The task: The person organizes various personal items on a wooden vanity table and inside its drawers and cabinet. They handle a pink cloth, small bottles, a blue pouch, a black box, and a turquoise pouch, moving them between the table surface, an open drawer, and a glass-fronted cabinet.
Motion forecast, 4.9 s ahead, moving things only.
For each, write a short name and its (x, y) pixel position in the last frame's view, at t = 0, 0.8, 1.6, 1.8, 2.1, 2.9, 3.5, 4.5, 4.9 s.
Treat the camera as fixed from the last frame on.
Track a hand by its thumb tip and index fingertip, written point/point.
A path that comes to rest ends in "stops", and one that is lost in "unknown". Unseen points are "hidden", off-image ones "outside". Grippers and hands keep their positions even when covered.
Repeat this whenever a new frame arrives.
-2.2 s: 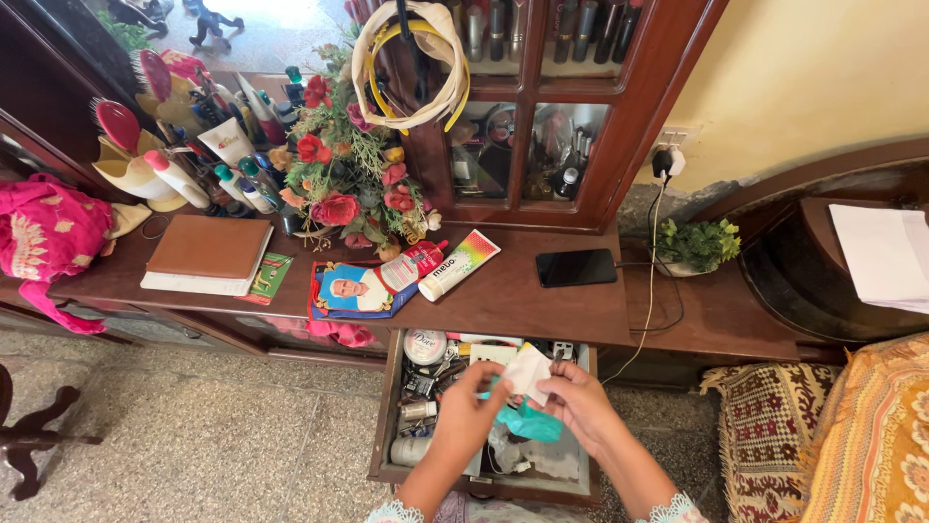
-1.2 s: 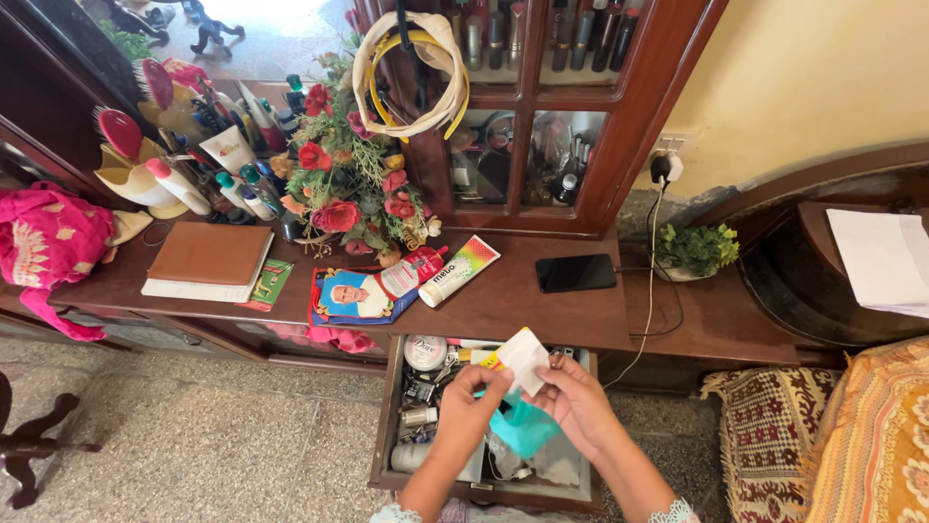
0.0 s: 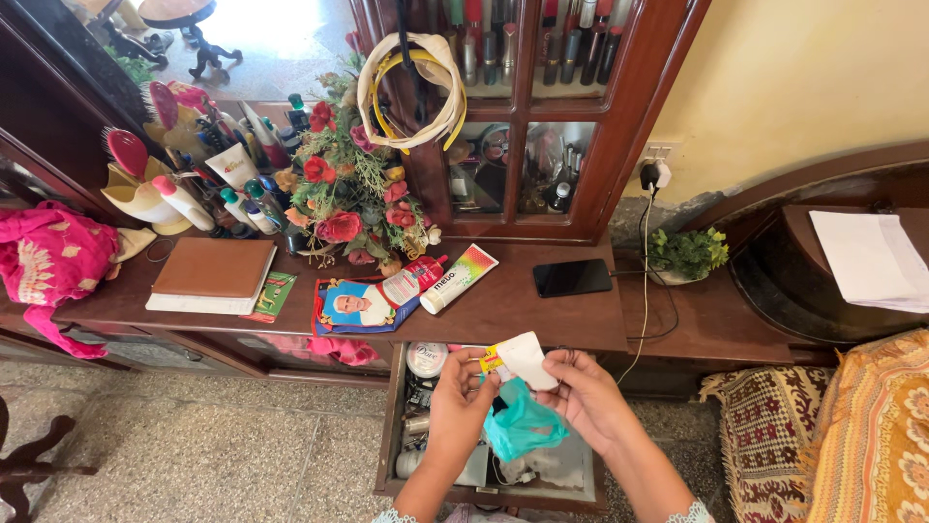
small white and yellow packet: (518, 360) (511, 364) (508, 361) (500, 351) (493, 351) (486, 317) stops
turquoise plastic pouch: (523, 424) (524, 432) (519, 429) (503, 416) (486, 407) (454, 382) (451, 378) (438, 396) (428, 385)
thin dark hair tie: hidden (528, 353) (550, 334) (540, 339) (527, 338) (508, 303) (493, 313) hidden hidden
left hand: (498, 378)/(487, 356) (497, 389)/(487, 350) (485, 380)/(476, 340) (479, 377)/(470, 337) (469, 374)/(456, 332) (429, 360)/(432, 326) (428, 358)/(432, 322) (408, 400)/(409, 358) (388, 388)/(391, 349)
right hand: (552, 365)/(551, 359) (530, 370)/(535, 356) (550, 340)/(543, 358) (535, 347)/(537, 346) (524, 349)/(525, 357) (522, 305)/(513, 300) (500, 312)/(493, 308) (432, 414)/(431, 410) (424, 403)/(424, 394)

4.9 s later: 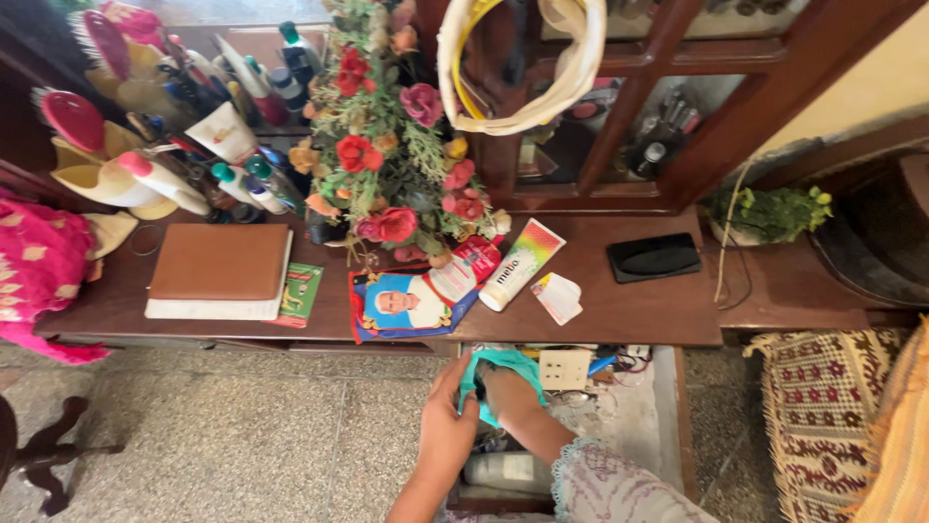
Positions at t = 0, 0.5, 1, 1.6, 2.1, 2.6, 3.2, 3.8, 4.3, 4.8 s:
turquoise plastic pouch: (501, 378) (511, 386) (526, 387) (500, 395) (529, 391) (560, 391) (545, 379) (580, 401) (602, 394) (583, 397)
black cloth: hidden (532, 399) (595, 386) (551, 368) (551, 353) (607, 354) (599, 281) stops
thin metal bangles: hidden hidden (561, 356) (585, 335) (605, 317) (611, 282) (618, 249) (579, 334) (584, 336) (590, 342)
left hand: (471, 400)/(468, 353) (490, 364)/(488, 349) (511, 344)/(526, 333) (532, 358)/(533, 335) (531, 336)/(528, 324) (564, 330)/(569, 346) (524, 362)/(533, 333) (564, 350)/(562, 332) (572, 346)/(579, 341) (574, 357)/(580, 353)
right hand: (488, 387)/(487, 376) (546, 391)/(523, 380) (598, 352)/(545, 335) (555, 344)/(551, 337) (599, 340)/(585, 329) (625, 336)/(615, 336) (620, 258)/(605, 259) (637, 321)/(596, 335) (644, 359)/(611, 340) (648, 355)/(618, 345)

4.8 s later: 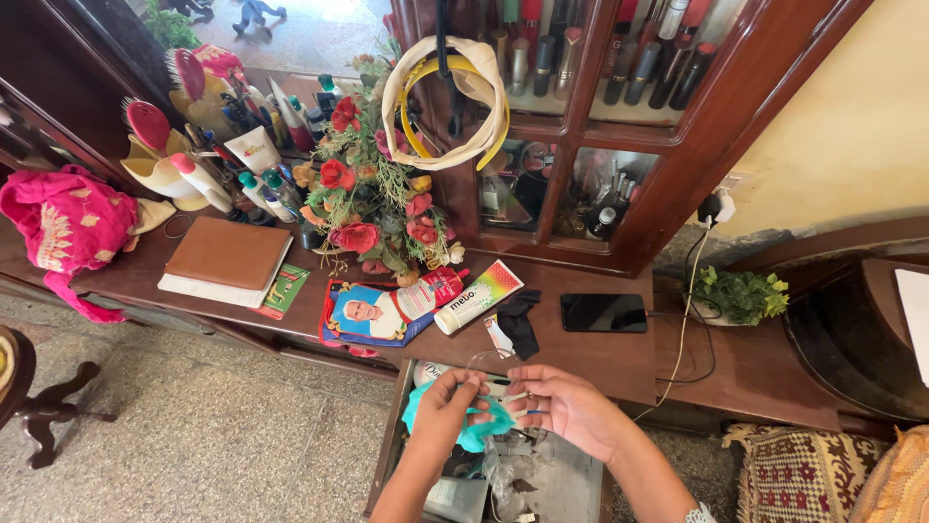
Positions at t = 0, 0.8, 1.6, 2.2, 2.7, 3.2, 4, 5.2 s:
turquoise plastic pouch: (476, 420) (485, 429) (423, 435) (426, 438) (479, 443) (466, 439) (495, 397) (506, 325)
black cloth: (518, 321) (518, 321) (518, 321) (513, 311) (526, 289) (539, 297) stops
thin metal bangles: (491, 369) (502, 392) hidden hidden hidden hidden hidden hidden
left hand: (474, 381)/(484, 381) (474, 399)/(478, 384) (450, 439)/(461, 401) (469, 429)/(468, 401) (449, 425)/(446, 396) (448, 426)/(440, 395) (483, 405)/(466, 355) (466, 314)/(465, 301)
right hand: (536, 388)/(515, 377) (526, 406)/(525, 406) (447, 431)/(440, 440) (514, 363)/(508, 351) (519, 332)/(520, 319) (498, 345)/(509, 338) (484, 424)/(478, 402) (526, 337)/(512, 274)

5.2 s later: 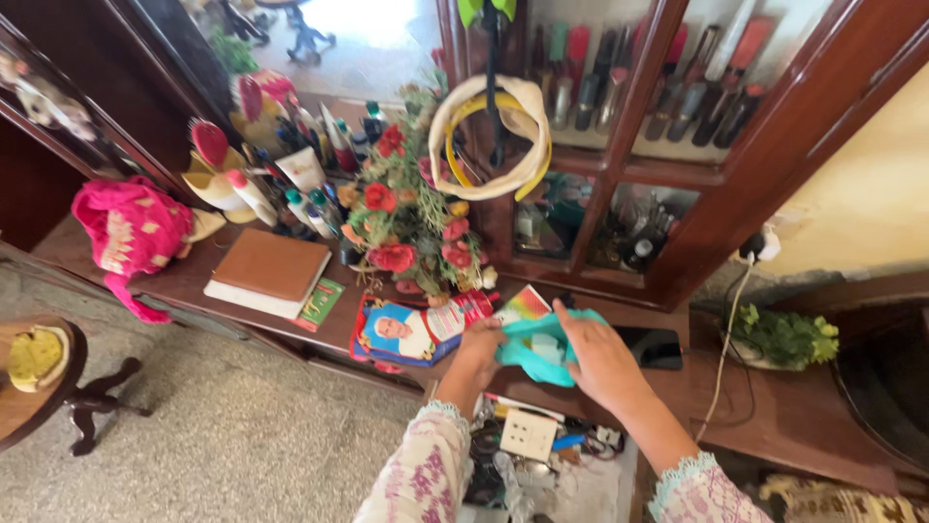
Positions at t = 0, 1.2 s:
turquoise plastic pouch: (544, 349) (557, 373)
clear plastic bag: (515, 487) (554, 493)
left hand: (505, 336)/(504, 323) (513, 504)/(515, 486)
right hand: (567, 363)/(555, 299) (581, 506)/(572, 495)

